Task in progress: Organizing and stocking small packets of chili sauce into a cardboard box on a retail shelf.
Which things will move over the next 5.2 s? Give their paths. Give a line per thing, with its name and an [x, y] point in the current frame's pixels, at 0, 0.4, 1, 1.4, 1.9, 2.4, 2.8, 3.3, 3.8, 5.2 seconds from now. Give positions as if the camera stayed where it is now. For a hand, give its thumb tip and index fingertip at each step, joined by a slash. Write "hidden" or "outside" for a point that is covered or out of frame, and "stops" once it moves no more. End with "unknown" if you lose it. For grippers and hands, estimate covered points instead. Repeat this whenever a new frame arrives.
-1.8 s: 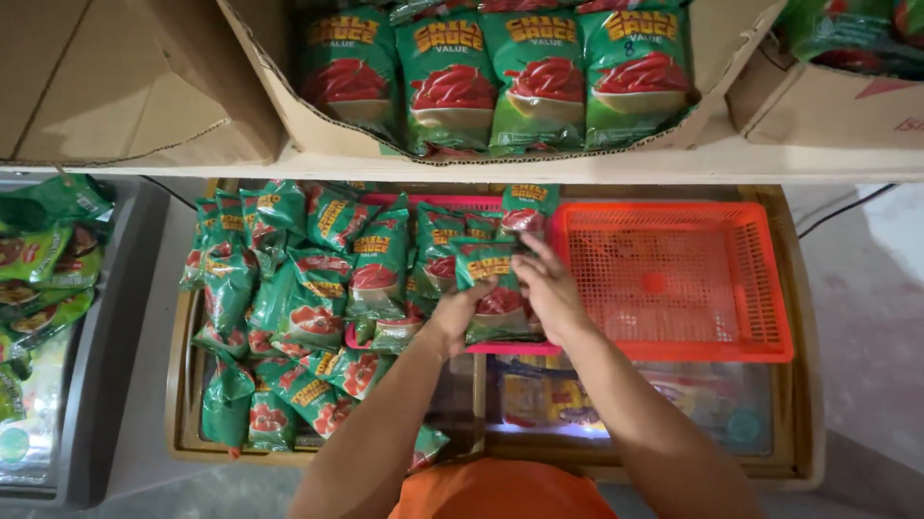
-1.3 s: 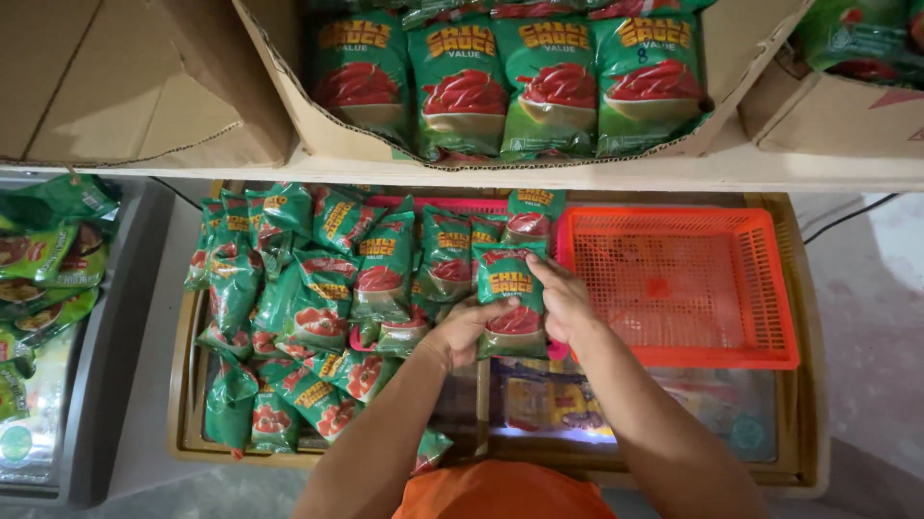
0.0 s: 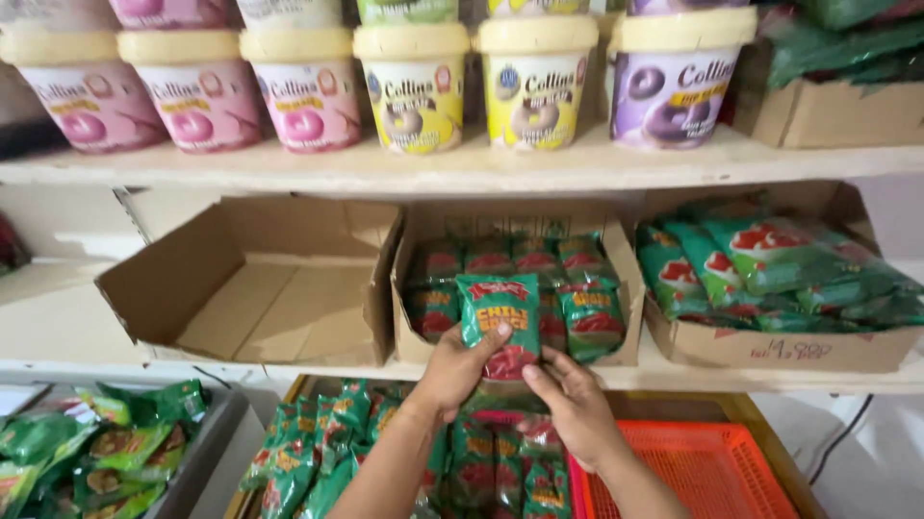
green chili sauce packet: [500, 324] [454, 273] hidden hidden hidden [442, 317] stops
left hand: [503, 326]/[508, 323] [453, 252]/[431, 238] [451, 290]/[435, 265] [458, 286]/[432, 258] [467, 290]/[435, 262] [497, 334]/[484, 304] [476, 352]/[485, 322] [454, 285]/[432, 268] [442, 259]/[442, 258] [538, 437]/[545, 417]
right hand: [532, 367]/[524, 347] [470, 304]/[471, 285] [437, 323]/[433, 314] [440, 342]/[445, 335] [450, 351]/[460, 325] [499, 437]/[500, 420] [532, 491]/[534, 467] [494, 466]/[494, 444] [451, 349]/[457, 318] [525, 491]/[532, 461]

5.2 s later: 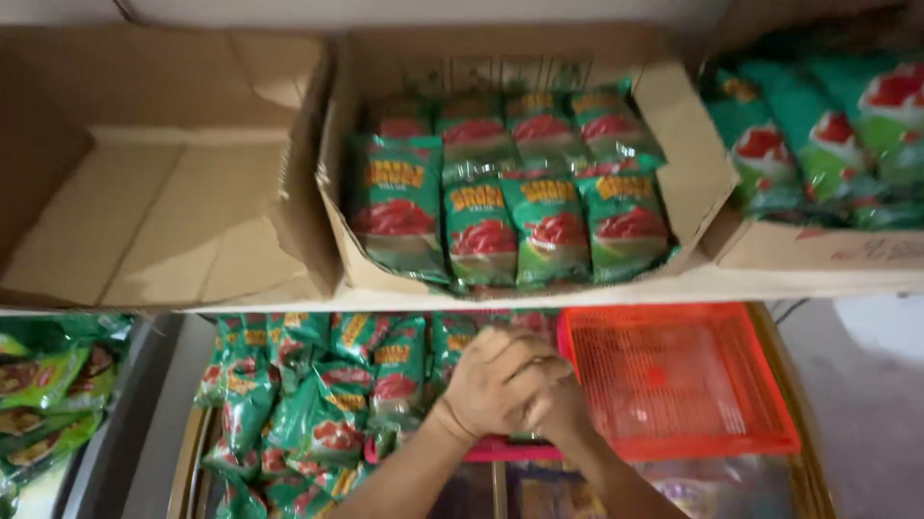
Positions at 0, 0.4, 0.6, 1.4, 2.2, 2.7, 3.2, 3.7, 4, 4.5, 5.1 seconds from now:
green chili sauce packet: hidden [539, 376] [529, 383] [538, 406] [527, 402] [524, 434] [523, 419] [524, 413] [513, 383] [506, 193] [470, 158]
left hand: [550, 378]/[561, 355] [517, 409]/[513, 398] [523, 393]/[526, 396] [524, 440]/[525, 426] [537, 442]/[530, 425] [533, 384]/[510, 352] [530, 425]/[540, 415] [534, 434]/[532, 410] [530, 407]/[532, 372] [529, 226]/[454, 133] [529, 241]/[475, 163]
right hand: [517, 387]/[525, 356] [528, 408]/[552, 366] [528, 402]/[536, 365] [562, 357]/[542, 362] [550, 376]/[529, 381] [546, 380]/[525, 382] [539, 367]/[528, 367] [552, 371]/[534, 362] [554, 346]/[536, 326] [538, 117]/[539, 101] [492, 155]/[486, 118]

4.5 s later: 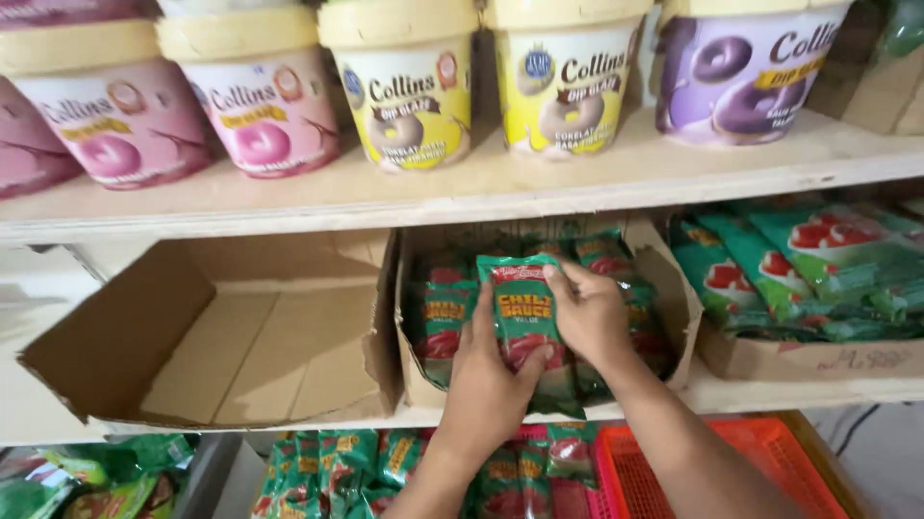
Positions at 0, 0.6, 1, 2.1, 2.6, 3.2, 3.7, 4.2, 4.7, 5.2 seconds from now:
green chili sauce packet: [528, 329] [496, 303] [507, 315] [530, 344] stops
green chili sauce packet: [569, 450] [569, 450] [569, 450] [590, 470] outside outside outside outside outside outside
left hand: [547, 353]/[486, 289] [550, 366]/[502, 308] [561, 394]/[531, 335] outside outside outside outside outside/[581, 483] [547, 513]/[553, 517] outside
right hand: [545, 272]/[546, 260] [514, 300]/[507, 272] [530, 317]/[526, 287] [599, 489]/[597, 487] outside outside outside [606, 510]/[553, 502] outside/[563, 512] outside/[561, 518]

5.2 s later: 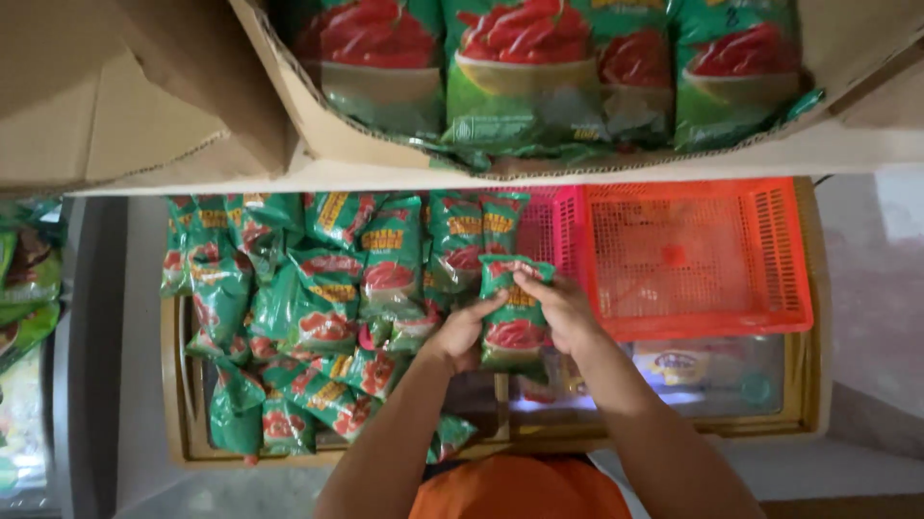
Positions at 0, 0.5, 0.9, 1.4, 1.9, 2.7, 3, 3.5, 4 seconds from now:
green chili sauce packet: [515, 316] [521, 310] [522, 314] [529, 285] [541, 306] [523, 338] [528, 345] [533, 348] [540, 296]
left hand: [503, 293]/[523, 295] [526, 323]/[522, 302] [529, 331]/[529, 310] [549, 315]/[517, 258] [511, 271]/[503, 261] [495, 302]/[503, 270] [498, 286]/[497, 263] [502, 296]/[491, 258] [516, 318]/[494, 260]
right hand: [519, 276]/[511, 271] [542, 256]/[529, 262] [533, 266]/[523, 272] [560, 250]/[503, 250] [577, 259]/[521, 262] [526, 315]/[504, 308] [524, 338]/[501, 314] [531, 340]/[510, 296] [545, 295]/[520, 265]

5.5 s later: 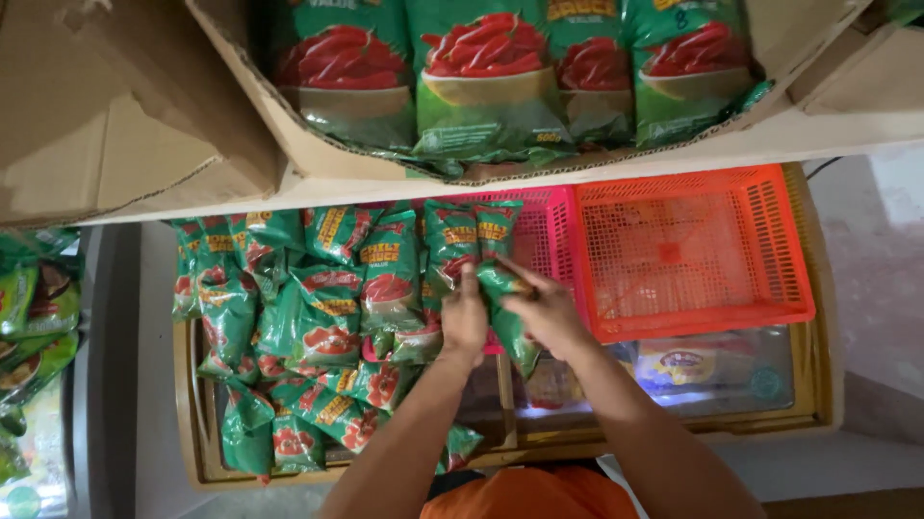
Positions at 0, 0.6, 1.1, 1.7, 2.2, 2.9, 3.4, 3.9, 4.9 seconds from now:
green chili sauce packet: [508, 314] [532, 340] [509, 306] [548, 283] [592, 150] outside outside [586, 10] [586, 10]
green chili sauce packet: [497, 231] [497, 231] [497, 231] [497, 231] [497, 231] [497, 231] [497, 231] [497, 231] [506, 260]
left hand: [478, 265]/[497, 267] [518, 302]/[524, 310] [478, 263]/[498, 278] [526, 248]/[530, 250] [624, 69]/outside outside outside [515, 271]/[521, 261] [489, 239]/[501, 286]
right hand: [507, 299]/[501, 263] [553, 222]/[536, 223] [501, 314]/[493, 294] [533, 335]/[524, 302] [617, 175]/[606, 140] [604, 83]/[640, 18] [588, 143]/[664, 55] [515, 253]/[516, 236] [551, 282]/[561, 285]

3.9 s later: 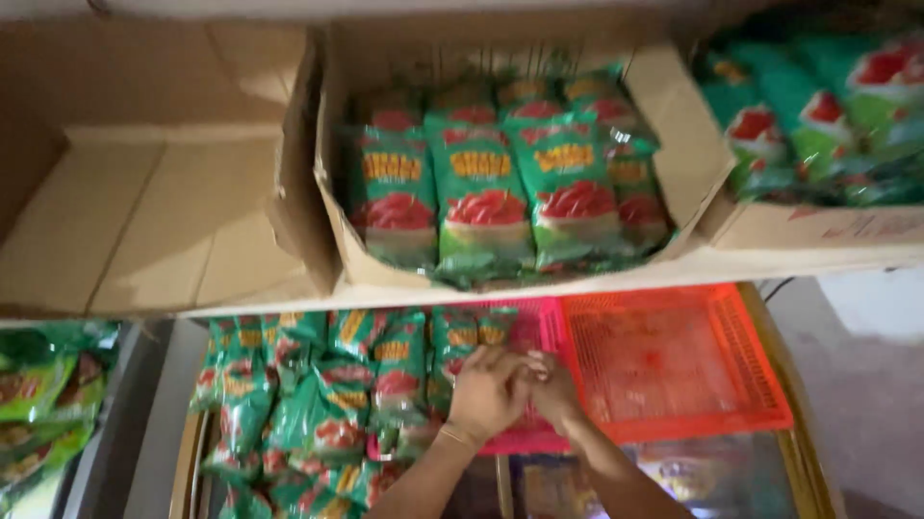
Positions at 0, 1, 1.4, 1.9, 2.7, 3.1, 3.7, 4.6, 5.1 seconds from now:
green chili sauce packet: [495, 330] [516, 371] [493, 376] [489, 365] [522, 413] [493, 385] [489, 375] [474, 369] [474, 371]
left hand: [527, 383]/[533, 374] [502, 356]/[511, 403] [483, 357]/[498, 359] [502, 368]/[500, 352] [519, 367]/[514, 373] [493, 341]/[494, 341] [479, 341]/[494, 343] [476, 350]/[495, 356] [481, 351]/[494, 353]
right hand: [525, 372]/[526, 356] [559, 403]/[569, 406] [503, 414]/[518, 378] [513, 374]/[508, 353] [544, 389]/[511, 404] [508, 401]/[500, 385] [523, 386]/[506, 380] [500, 365]/[530, 331] [508, 339]/[522, 327]

